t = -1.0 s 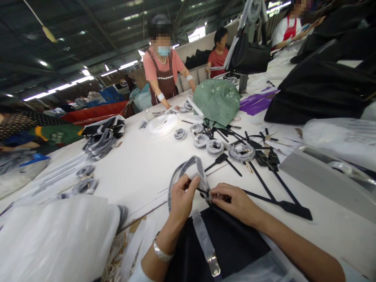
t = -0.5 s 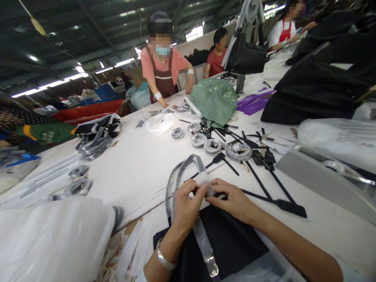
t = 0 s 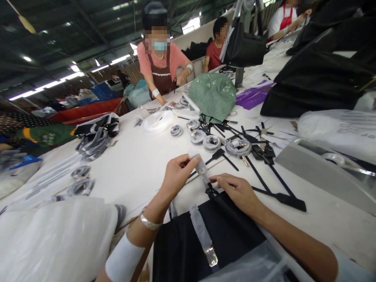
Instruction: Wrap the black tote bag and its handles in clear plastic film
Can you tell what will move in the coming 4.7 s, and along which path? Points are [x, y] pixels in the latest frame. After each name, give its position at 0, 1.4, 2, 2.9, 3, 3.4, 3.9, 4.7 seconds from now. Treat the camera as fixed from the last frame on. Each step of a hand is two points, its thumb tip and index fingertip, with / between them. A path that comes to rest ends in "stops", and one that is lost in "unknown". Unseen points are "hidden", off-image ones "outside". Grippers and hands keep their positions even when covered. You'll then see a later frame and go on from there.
black tote bag with film-wrapped handles: [214, 247] [210, 253] [211, 263] [211, 261] [211, 261] [209, 260] [208, 246] outside
left hand: [201, 158]/[195, 171] [207, 194]/[212, 184] [204, 210]/[207, 205] [198, 214]/[200, 209] [198, 214]/[200, 208] [198, 213]/[199, 210] [200, 215]/[200, 209] outside/[198, 272]
right hand: [217, 181]/[209, 181] [202, 181]/[206, 182] [201, 196]/[198, 193] [204, 201]/[196, 201] [209, 199]/[202, 204] [210, 205]/[207, 211] [197, 207]/[200, 200] outside/[255, 230]

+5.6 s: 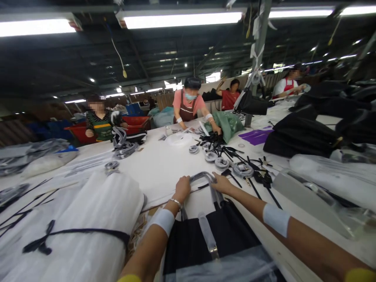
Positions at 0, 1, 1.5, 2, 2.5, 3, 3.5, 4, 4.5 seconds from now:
black tote bag with film-wrapped handles: [216, 257] [215, 252] [212, 243] [211, 238] [209, 233] [206, 229] [210, 233] outside outside
coiled film-wrapped shoulder strap: [243, 169] [243, 169] [243, 169] [243, 169] [243, 169] [243, 169] [239, 167] [200, 190] [196, 197]
left hand: [188, 185]/[190, 178] [183, 181]/[182, 178] [180, 178]/[183, 174] [185, 175]/[186, 177] [187, 167]/[187, 172] [190, 162]/[188, 168] [190, 159]/[188, 168] [198, 167]/[194, 177] [200, 191]/[199, 191]
right hand: [211, 184]/[211, 172] [204, 171]/[202, 173] [201, 173]/[201, 173] [199, 169]/[199, 174] [198, 165]/[196, 167] [201, 166]/[198, 165] [240, 173]/[239, 171] [207, 205]/[205, 201] [195, 214]/[192, 210]

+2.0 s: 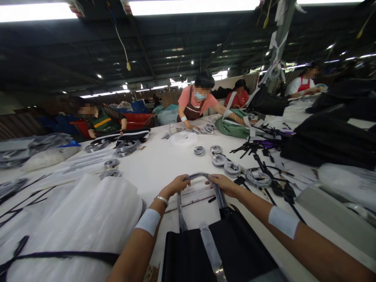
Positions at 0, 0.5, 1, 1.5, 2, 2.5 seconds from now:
black tote bag with film-wrapped handles: [221, 265] [219, 258] [216, 253] [223, 264] outside outside
coiled film-wrapped shoulder strap: [258, 178] [258, 178] [258, 178] [255, 175] [213, 209] [206, 218]
left hand: [191, 181]/[192, 183] [193, 172]/[193, 178] [197, 167]/[194, 174] [198, 165]/[194, 175] [214, 181]/[206, 191] [221, 224]/[215, 215]
right hand: [207, 175]/[206, 181] [206, 170]/[204, 172] [210, 172]/[206, 170] [257, 184]/[255, 180] [222, 230]/[219, 223] [206, 242]/[201, 235]

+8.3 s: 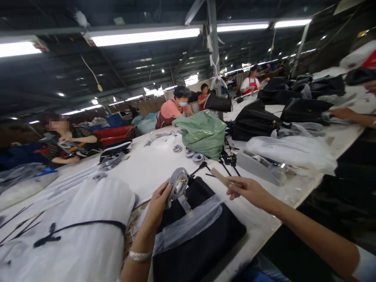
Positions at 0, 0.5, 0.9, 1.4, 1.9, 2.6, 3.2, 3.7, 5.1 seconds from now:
black tote bag with film-wrapped handles: [194, 227] [206, 217] [192, 231] [195, 233] [193, 233] [192, 234] [194, 232] [196, 232] hidden
short white wrapping strip: [220, 177] [189, 191] [187, 185] [177, 187] [172, 189] [175, 193] [175, 196] [177, 196] hidden
left hand: [173, 184]/[174, 177] [171, 184]/[171, 178] [179, 187]/[179, 179] [178, 194]/[180, 184] [178, 198]/[166, 181] [178, 198]/[177, 189] [176, 202]/[176, 193] [176, 204]/[176, 192] unknown
right hand: [231, 184]/[226, 180] [196, 194]/[194, 197] [183, 188]/[180, 189] [182, 188]/[178, 191] [180, 193]/[177, 192] [182, 197]/[178, 194] [176, 198]/[179, 198] [178, 198]/[178, 200] [275, 159]/[278, 164]

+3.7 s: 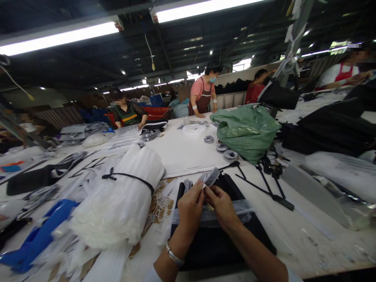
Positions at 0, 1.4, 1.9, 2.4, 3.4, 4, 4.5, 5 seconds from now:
black tote bag with film-wrapped handles: [217, 226] hidden hidden [231, 211] [207, 226] [210, 227] [216, 226] [215, 219]
coiled film-wrapped shoulder strap: [210, 179] hidden hidden [194, 178] [210, 179] [209, 179] [205, 177] [206, 170]
short white wrapping strip: [204, 185] hidden hidden [200, 180] [201, 182] [204, 184] [204, 182] [204, 170]
right hand: [205, 187]/[204, 189] [354, 190]/[358, 199] [375, 186]/[368, 190] outside [205, 183]/[208, 192] [207, 188]/[206, 181] [210, 186]/[205, 182] [206, 168]/[207, 164]

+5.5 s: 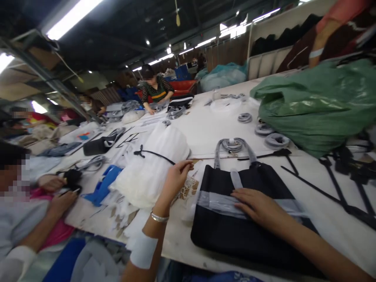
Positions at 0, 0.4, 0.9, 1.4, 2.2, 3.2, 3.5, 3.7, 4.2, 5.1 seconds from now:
black tote bag with film-wrapped handles: [244, 213] [262, 229] stops
brown hang tag with string: hidden hidden hidden [196, 190] [198, 165] [222, 172] [232, 163] [232, 159] [222, 166] [228, 170]
left hand: [190, 165]/[193, 163] [188, 189]/[191, 187] [193, 178]/[194, 179] [198, 200]/[195, 195] [195, 163]/[192, 161] [225, 166]/[226, 167] [238, 171]/[234, 176] [225, 163]/[219, 163] [227, 153]/[226, 153] [217, 137]/[216, 139]
right hand: [236, 205]/[230, 197] [253, 223]/[248, 217] [250, 209]/[242, 201] [209, 179]/[205, 179] [221, 173]/[216, 168] [238, 163]/[233, 157] [238, 166]/[233, 160] [243, 166]/[237, 158] [229, 166]/[233, 149] [232, 166]/[226, 163]

